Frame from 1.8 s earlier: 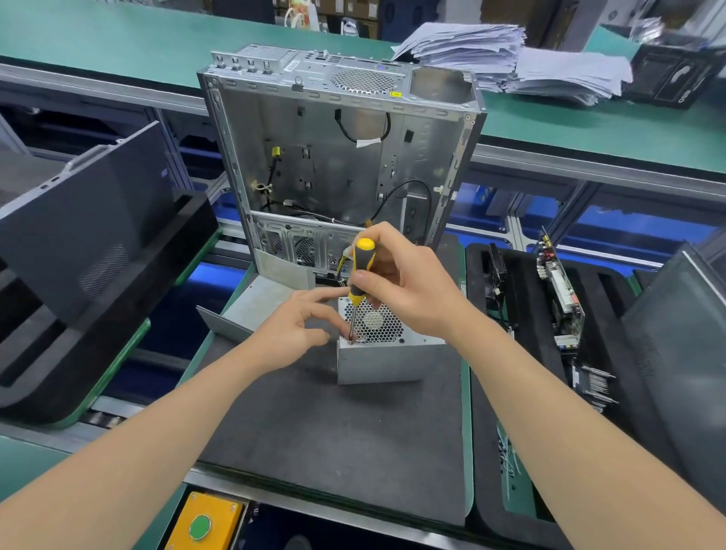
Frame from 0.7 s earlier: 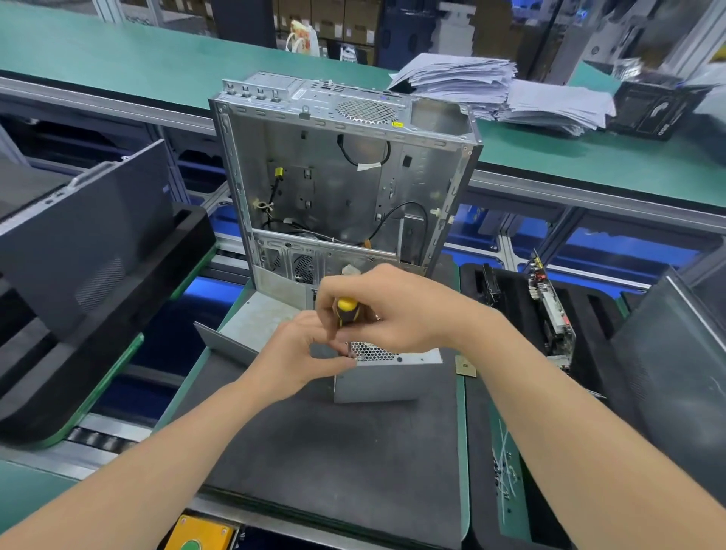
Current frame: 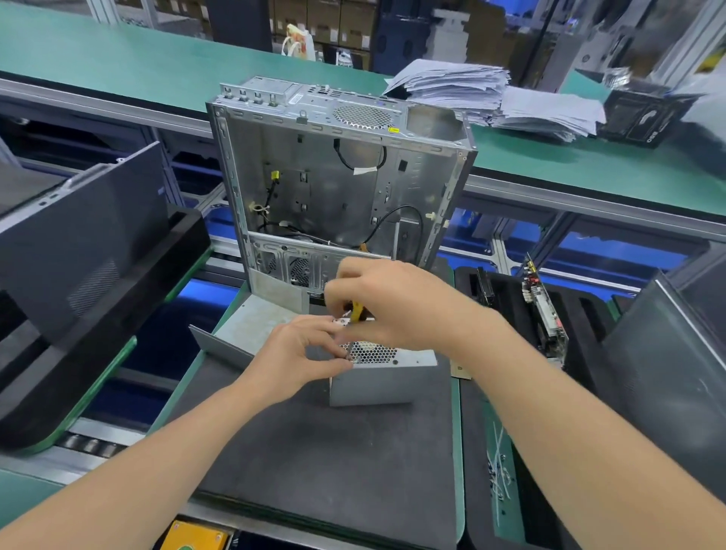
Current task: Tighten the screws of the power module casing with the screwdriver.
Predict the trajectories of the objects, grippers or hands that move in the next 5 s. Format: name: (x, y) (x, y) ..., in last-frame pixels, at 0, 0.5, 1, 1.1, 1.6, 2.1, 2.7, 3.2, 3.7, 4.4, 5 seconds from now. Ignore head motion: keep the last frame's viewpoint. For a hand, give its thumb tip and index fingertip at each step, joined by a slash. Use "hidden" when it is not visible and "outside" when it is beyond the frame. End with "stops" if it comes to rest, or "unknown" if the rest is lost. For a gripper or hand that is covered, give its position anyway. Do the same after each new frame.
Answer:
yellow and black screwdriver: (355, 316) (357, 318) (356, 319) (348, 325) (353, 319) (353, 320) (351, 319) (353, 318) (351, 323) (345, 328) (345, 316)
left hand: (349, 366)/(347, 359) (350, 367)/(348, 358) (350, 366)/(346, 359) (350, 366)/(347, 361) (342, 359)/(338, 329) (343, 364)/(349, 366) (340, 364)/(337, 355) (331, 363)/(332, 355) (343, 367)/(337, 359) (341, 371)/(343, 347) (342, 368)/(325, 348)
right hand: (338, 333)/(345, 316) (345, 321)/(352, 317) (345, 332)/(339, 327) (355, 334)/(340, 334) (328, 308)/(343, 300) (335, 314)/(345, 301) (347, 318)/(342, 304) (339, 318)/(345, 299) (341, 325)/(334, 310) (331, 339)/(321, 310) (322, 329)/(351, 296)

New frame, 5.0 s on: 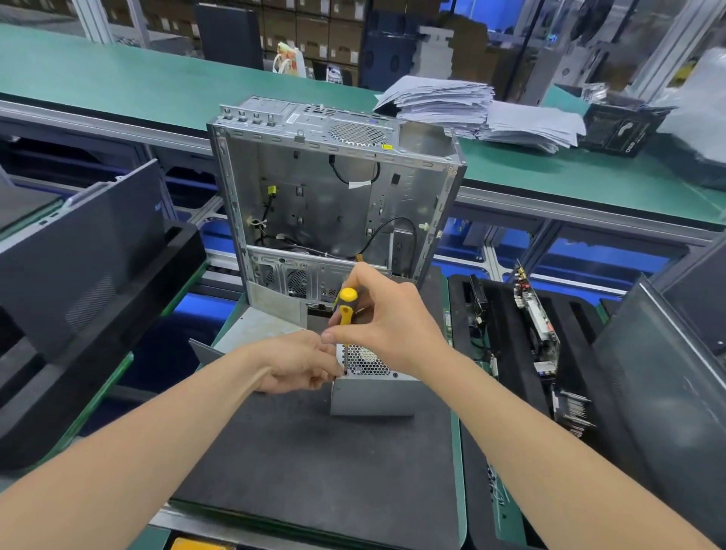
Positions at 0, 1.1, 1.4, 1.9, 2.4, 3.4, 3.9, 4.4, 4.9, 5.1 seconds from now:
yellow and black screwdriver: (345, 325) (343, 337) (343, 324) (340, 329) (353, 324) (432, 338) (394, 407) (409, 335) (431, 328) (439, 320)
power supply unit with cables: (377, 380) (377, 380) (377, 380) (377, 380) (377, 380) (384, 362) (359, 398) stops
left hand: (342, 378)/(325, 357) (341, 376)/(344, 360) (340, 377)/(334, 364) (341, 378)/(341, 358) (342, 378)/(344, 373) (356, 364)/(361, 338) (324, 441)/(331, 410) (308, 345)/(315, 349) (268, 365)/(266, 359) (268, 384)/(261, 371)
right hand: (324, 339)/(350, 306) (352, 342)/(326, 331) (335, 342)/(341, 308) (341, 336)/(317, 324) (357, 335)/(345, 325) (407, 366)/(422, 357) (381, 443)/(392, 426) (394, 336)/(396, 341) (425, 315)/(428, 305) (428, 324)/(431, 318)

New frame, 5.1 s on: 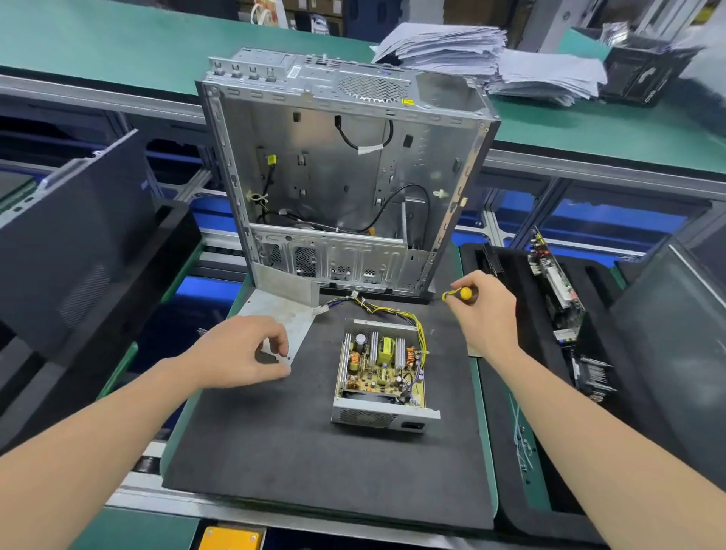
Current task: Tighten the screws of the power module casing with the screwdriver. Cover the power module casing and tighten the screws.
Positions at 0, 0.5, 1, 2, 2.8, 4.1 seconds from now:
yellow and black screwdriver: (464, 295) (467, 344) (510, 370) stops
grey metal power supply cover: (275, 319) (284, 322) (275, 310) (397, 319) (395, 348) (395, 359)
left hand: (287, 371)/(279, 358) (272, 346)/(265, 346) (234, 251)/(240, 274) (348, 278)/(361, 297) (360, 309)/(367, 321) (350, 316)/(349, 334)
right hand: (449, 299)/(453, 292) (431, 356)/(447, 351) (435, 313)/(428, 312) (432, 314)/(417, 315) (431, 347)/(423, 347) (421, 349)/(419, 352)

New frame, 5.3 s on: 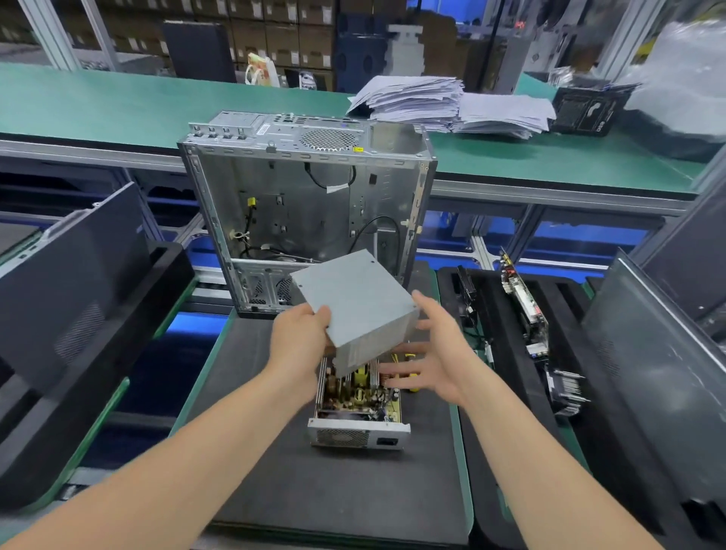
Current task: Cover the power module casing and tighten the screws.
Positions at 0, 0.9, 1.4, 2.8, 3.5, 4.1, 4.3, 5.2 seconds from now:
grey metal power supply cover: (356, 306) (349, 336) (367, 350) (362, 387) stops
left hand: (326, 314)/(338, 319) (342, 285)/(345, 292) (328, 335)/(334, 357) (322, 362)/(320, 383) (322, 359)/(318, 383) (326, 356)/(319, 379) (327, 358)/(320, 382) (328, 361)/(324, 386)
right hand: (402, 298)/(403, 322) (384, 328)/(380, 340) (398, 342)/(396, 348) (390, 376)/(392, 381) (388, 372)/(389, 386) (390, 368)/(392, 377) (391, 369)/(391, 378) (386, 372)/(390, 385)

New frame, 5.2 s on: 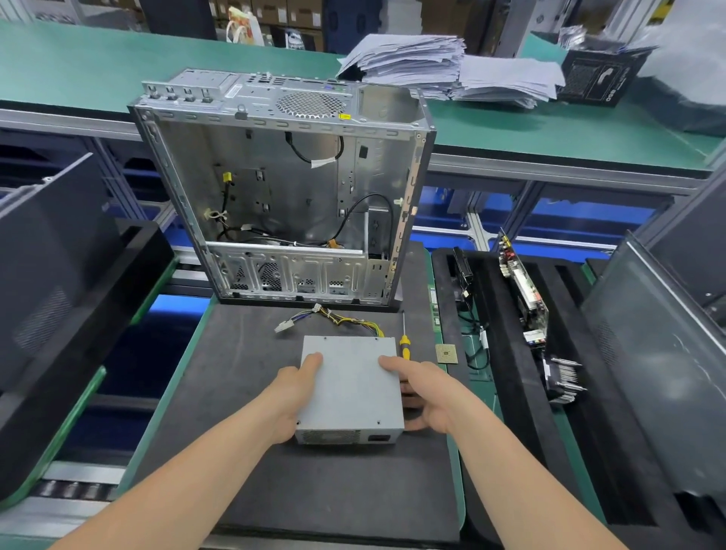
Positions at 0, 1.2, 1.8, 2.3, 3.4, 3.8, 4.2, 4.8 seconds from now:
power supply unit with cables: (351, 403) (352, 400) (350, 400) (328, 386) (309, 361) (311, 357) (313, 358) (306, 359)
grey metal power supply cover: (351, 382) (352, 382) (350, 384) (327, 375) (311, 371) (312, 368) (314, 366) (308, 367)
left hand: (315, 353)/(311, 377) (319, 346)/(300, 371) (335, 333)/(328, 344) (287, 345)/(273, 356) (281, 338)/(270, 324) (282, 339)/(271, 322) (275, 329)/(266, 324) (274, 325)/(267, 323)
right hand: (376, 365)/(380, 376) (383, 363)/(379, 375) (379, 374)/(377, 395) (378, 352)/(377, 368) (351, 315)/(353, 308) (353, 317)/(353, 306) (351, 317)/(347, 308) (341, 312)/(338, 313)

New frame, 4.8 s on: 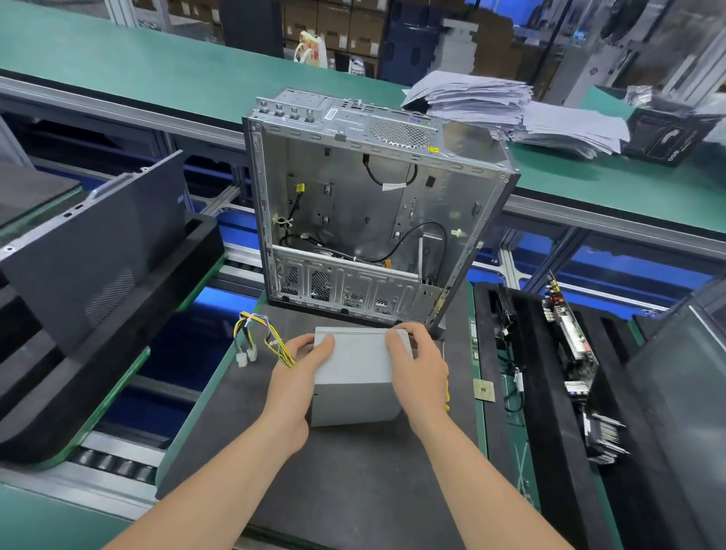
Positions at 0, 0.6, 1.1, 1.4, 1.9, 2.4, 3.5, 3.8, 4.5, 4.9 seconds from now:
power supply unit with cables: (357, 373) (355, 372) (355, 370) (359, 369) (363, 406) (343, 397) (331, 400) (331, 395) (322, 397) (324, 396)
grey metal power supply cover: (357, 381) (356, 381) (355, 379) (359, 375) (367, 400) (352, 390) (331, 420) (333, 413) (325, 415) (326, 414)
left hand: (332, 335)/(323, 332) (303, 364)/(316, 337) (338, 388)/(324, 330) (336, 379)/(322, 324) (326, 334)/(332, 366) (340, 385)/(299, 346) (340, 425)/(358, 339) (356, 418)/(315, 342) (283, 370)/(278, 353) (279, 370)/(280, 357)
right hand: (396, 333)/(392, 333) (395, 332)/(391, 334) (395, 330)/(391, 333) (371, 388)/(392, 327) (397, 365)/(392, 374) (385, 392)/(373, 404) (367, 355)/(360, 337) (349, 364)/(349, 341) (348, 358)/(345, 347) (347, 397)/(345, 342)

